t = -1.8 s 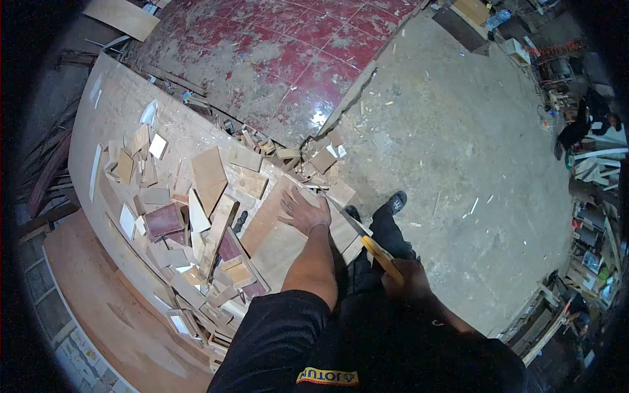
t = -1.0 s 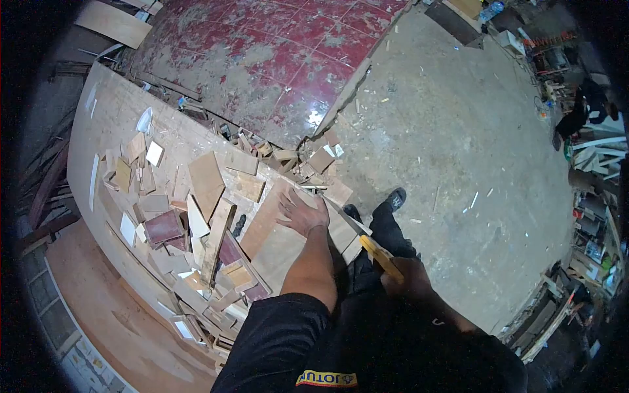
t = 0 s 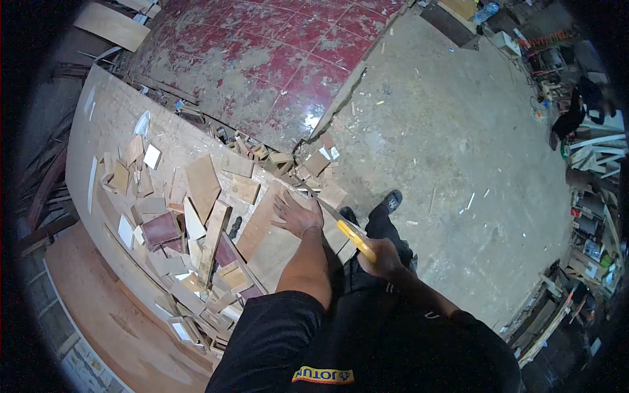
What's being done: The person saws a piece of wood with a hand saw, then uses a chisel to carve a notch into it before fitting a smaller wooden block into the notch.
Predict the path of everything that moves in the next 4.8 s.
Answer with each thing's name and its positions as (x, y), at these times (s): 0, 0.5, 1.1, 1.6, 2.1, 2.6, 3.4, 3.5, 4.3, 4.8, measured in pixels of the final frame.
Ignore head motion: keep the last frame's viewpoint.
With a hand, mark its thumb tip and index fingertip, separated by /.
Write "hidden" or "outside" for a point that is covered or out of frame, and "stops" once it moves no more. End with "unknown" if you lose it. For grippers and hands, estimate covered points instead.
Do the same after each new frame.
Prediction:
hand saw with yellow handle: (341, 224) (342, 222) (348, 230) (343, 225) (348, 230) (353, 239) (209, 163) (203, 170) (208, 178) (208, 178)
thin metal file with black handle: (235, 228) (235, 228) (235, 228) (235, 228) (235, 228) (235, 228) (235, 228) (235, 228) (238, 240) (260, 243)
right hand: (361, 256)/(365, 252) (362, 252)/(366, 248) (369, 262)/(374, 258) (361, 258)/(366, 253) (364, 266)/(368, 261) (378, 281)/(383, 278) (236, 220)/(231, 203) (232, 215)/(225, 202) (237, 240)/(235, 232) (276, 234)/(280, 222)

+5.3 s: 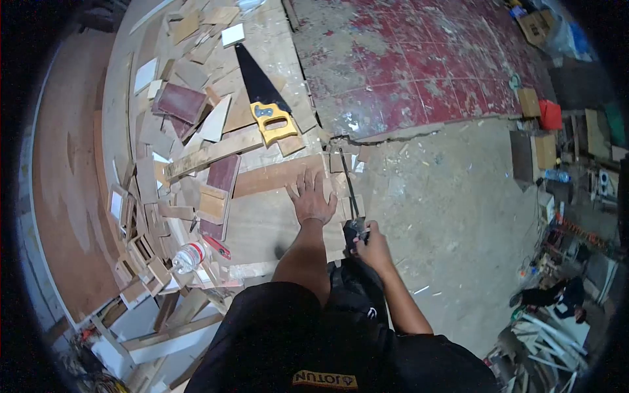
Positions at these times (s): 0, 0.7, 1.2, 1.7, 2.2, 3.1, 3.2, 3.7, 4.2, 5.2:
thin metal file with black handle: (351, 192) (344, 198) (340, 205) (347, 241) (342, 229) (344, 227) (344, 234) (344, 222) (344, 227) (345, 230)
left hand: (332, 195)/(318, 171) (336, 198)/(318, 171) (336, 198)/(318, 171) (336, 199)/(319, 171) (336, 196)/(331, 174) (348, 201)/(346, 192) stops
right hand: (359, 240)/(367, 223) (345, 235)/(352, 223) (344, 228)/(349, 223) (354, 265)/(357, 261) (349, 248)/(351, 247) (352, 246)/(352, 246) (353, 253)/(354, 252) (348, 233)/(349, 233) (350, 242)/(351, 242) (349, 254)/(352, 254)

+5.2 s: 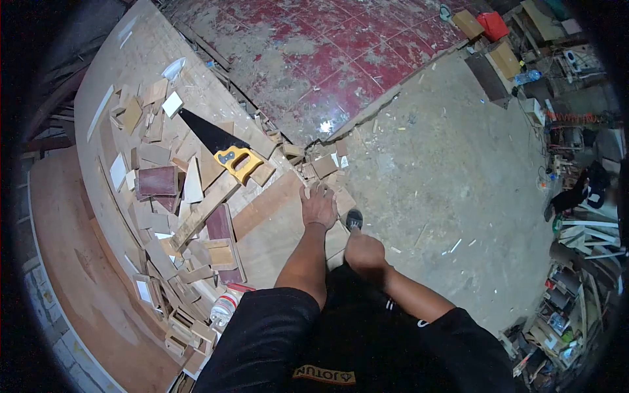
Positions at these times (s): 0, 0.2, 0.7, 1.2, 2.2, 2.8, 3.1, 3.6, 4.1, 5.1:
right hand: (354, 245)/(358, 244) (350, 240)/(353, 240) (345, 227)/(348, 227) (346, 230)/(348, 229) (350, 245)/(352, 246) (343, 225)/(344, 224) (346, 231)/(346, 231) (344, 224)/(344, 223) (351, 239)/(353, 238) (346, 227)/(347, 228)

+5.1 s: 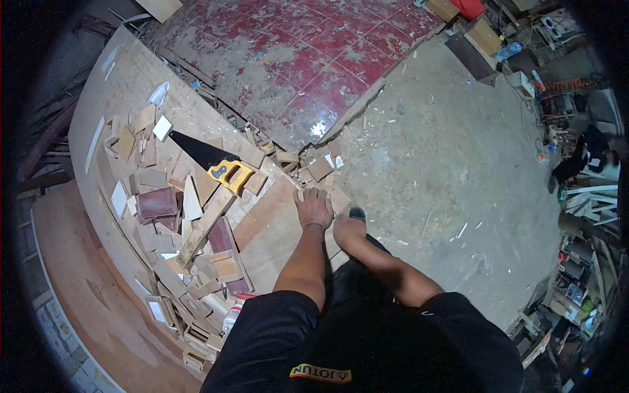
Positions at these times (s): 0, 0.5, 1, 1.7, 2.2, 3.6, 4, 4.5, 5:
right hand: (343, 225)/(345, 225) (344, 229)/(345, 230) (348, 238)/(349, 238) (341, 228)/(342, 226) (350, 242)/(352, 238) (339, 221)/(340, 221) (345, 229)/(348, 230) (357, 245)/(360, 246) (352, 236)/(353, 236)

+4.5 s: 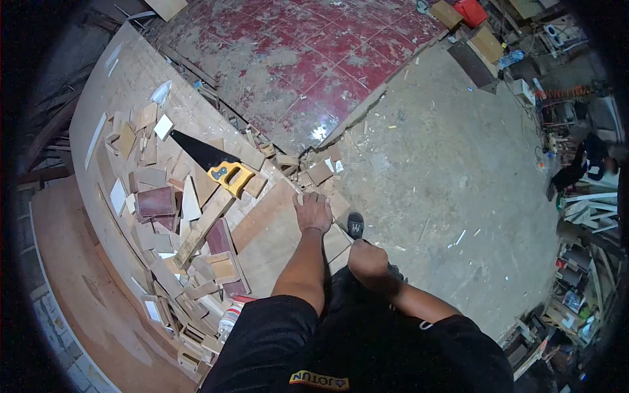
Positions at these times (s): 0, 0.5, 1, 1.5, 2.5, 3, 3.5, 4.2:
thin metal file with black handle: (345, 232) (342, 227) (341, 228) (340, 226) (342, 229) (342, 230) (343, 230) (333, 219)
right hand: (356, 250)/(359, 251) (350, 241)/(352, 241) (347, 241)/(349, 242) (347, 241)/(349, 241) (355, 245)/(356, 246) (353, 245)/(355, 246) (356, 246)/(357, 247) (340, 226)/(341, 226)

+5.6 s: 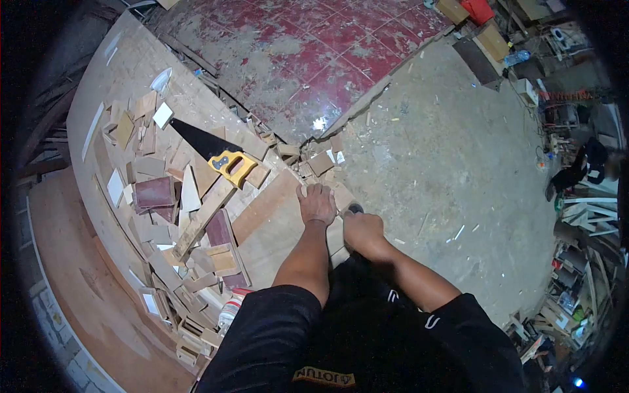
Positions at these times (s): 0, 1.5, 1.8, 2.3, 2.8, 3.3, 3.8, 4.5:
right hand: (351, 226)/(352, 223) (346, 227)/(348, 229) (346, 226)/(346, 227) (352, 234)/(351, 235) (348, 228)/(348, 230) (356, 240)/(356, 243) (346, 228)/(346, 228) (348, 233)/(350, 235)

